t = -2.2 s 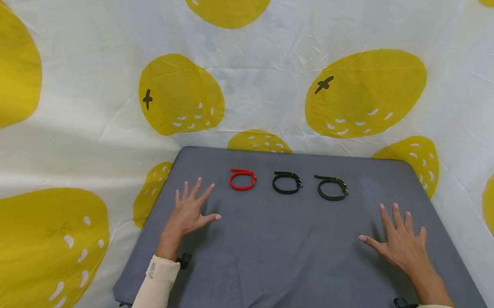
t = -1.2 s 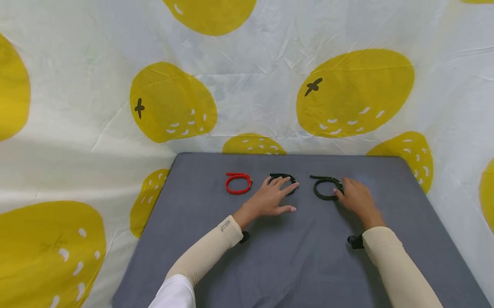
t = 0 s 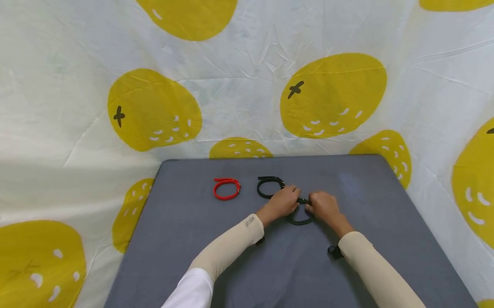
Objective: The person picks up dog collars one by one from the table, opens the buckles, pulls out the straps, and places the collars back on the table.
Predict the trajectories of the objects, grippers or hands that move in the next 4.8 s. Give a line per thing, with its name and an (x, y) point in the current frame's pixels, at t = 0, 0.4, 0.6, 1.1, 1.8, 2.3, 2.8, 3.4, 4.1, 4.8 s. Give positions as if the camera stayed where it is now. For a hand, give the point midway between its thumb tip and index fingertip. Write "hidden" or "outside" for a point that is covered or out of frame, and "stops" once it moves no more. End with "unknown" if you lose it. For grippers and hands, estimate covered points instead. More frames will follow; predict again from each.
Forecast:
olive green dog collar: (300, 211) (294, 209) (289, 208) (270, 215) (262, 228) (263, 224) (261, 226) stops
left hand: (304, 199) (291, 200) (290, 199) (274, 208) (273, 222) (272, 221) (270, 221) (271, 221) (269, 221) (270, 225)
right hand: (316, 206) (309, 203) (304, 201) (287, 210) (278, 223) stops

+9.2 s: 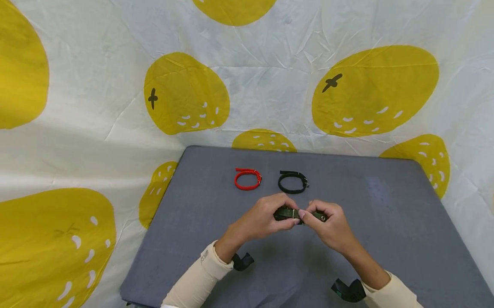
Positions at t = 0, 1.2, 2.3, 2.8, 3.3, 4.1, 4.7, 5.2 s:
left hand: (302, 219) (294, 211) (296, 212) (298, 214) (294, 224) (295, 224) (301, 219) (303, 220)
right hand: (309, 219) (309, 203) (305, 213) (305, 216) (304, 223) (307, 222) (312, 214) (316, 210)

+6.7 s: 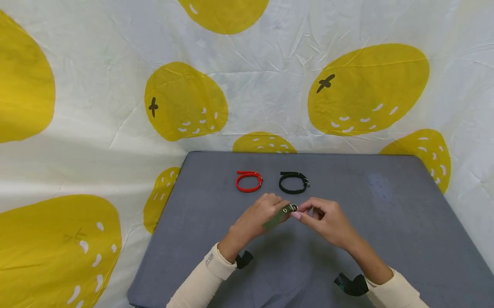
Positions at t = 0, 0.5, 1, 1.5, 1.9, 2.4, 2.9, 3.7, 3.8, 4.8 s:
left hand: (296, 214) (299, 212) (298, 212) (302, 217) (304, 217) (302, 217) (300, 216) (300, 218) (299, 218) (300, 224)
right hand: (303, 215) (308, 208) (306, 213) (305, 216) (306, 217) (311, 217) (309, 217) (310, 222) (310, 222) (309, 226)

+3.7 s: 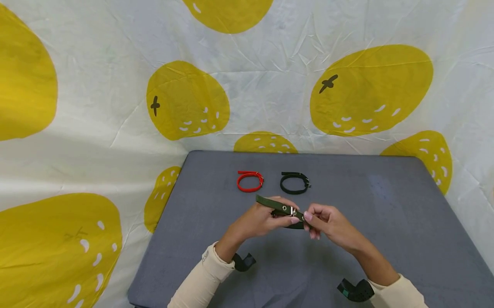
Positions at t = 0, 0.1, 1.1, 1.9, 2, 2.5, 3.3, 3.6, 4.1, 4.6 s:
olive green dog collar: (289, 214) (289, 214) (291, 220) (290, 220) (291, 221) (290, 221) (290, 221) (291, 221) (292, 219) (300, 222)
left hand: (303, 219) (302, 219) (303, 225) (302, 223) (303, 224) (303, 225) (296, 222) (296, 220) (290, 208) (285, 209)
right hand: (312, 222) (312, 223) (311, 227) (311, 227) (308, 226) (311, 226) (313, 225) (316, 223) (323, 217) (338, 206)

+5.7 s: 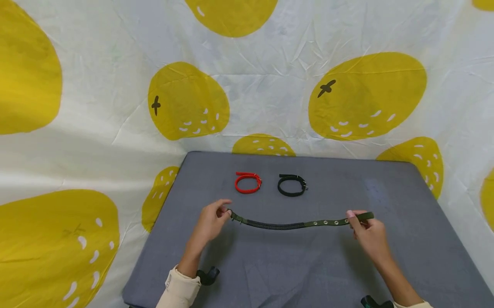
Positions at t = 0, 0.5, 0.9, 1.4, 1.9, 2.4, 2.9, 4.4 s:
olive green dog collar: (293, 226) (303, 258) (310, 263) (301, 257) (295, 254) stops
left hand: (237, 210) (244, 243) (249, 252) (240, 250) (232, 249) (231, 248) (233, 234) unknown
right hand: (355, 216) (370, 249) (381, 263) (370, 264) (365, 264) (367, 265) (376, 237) unknown

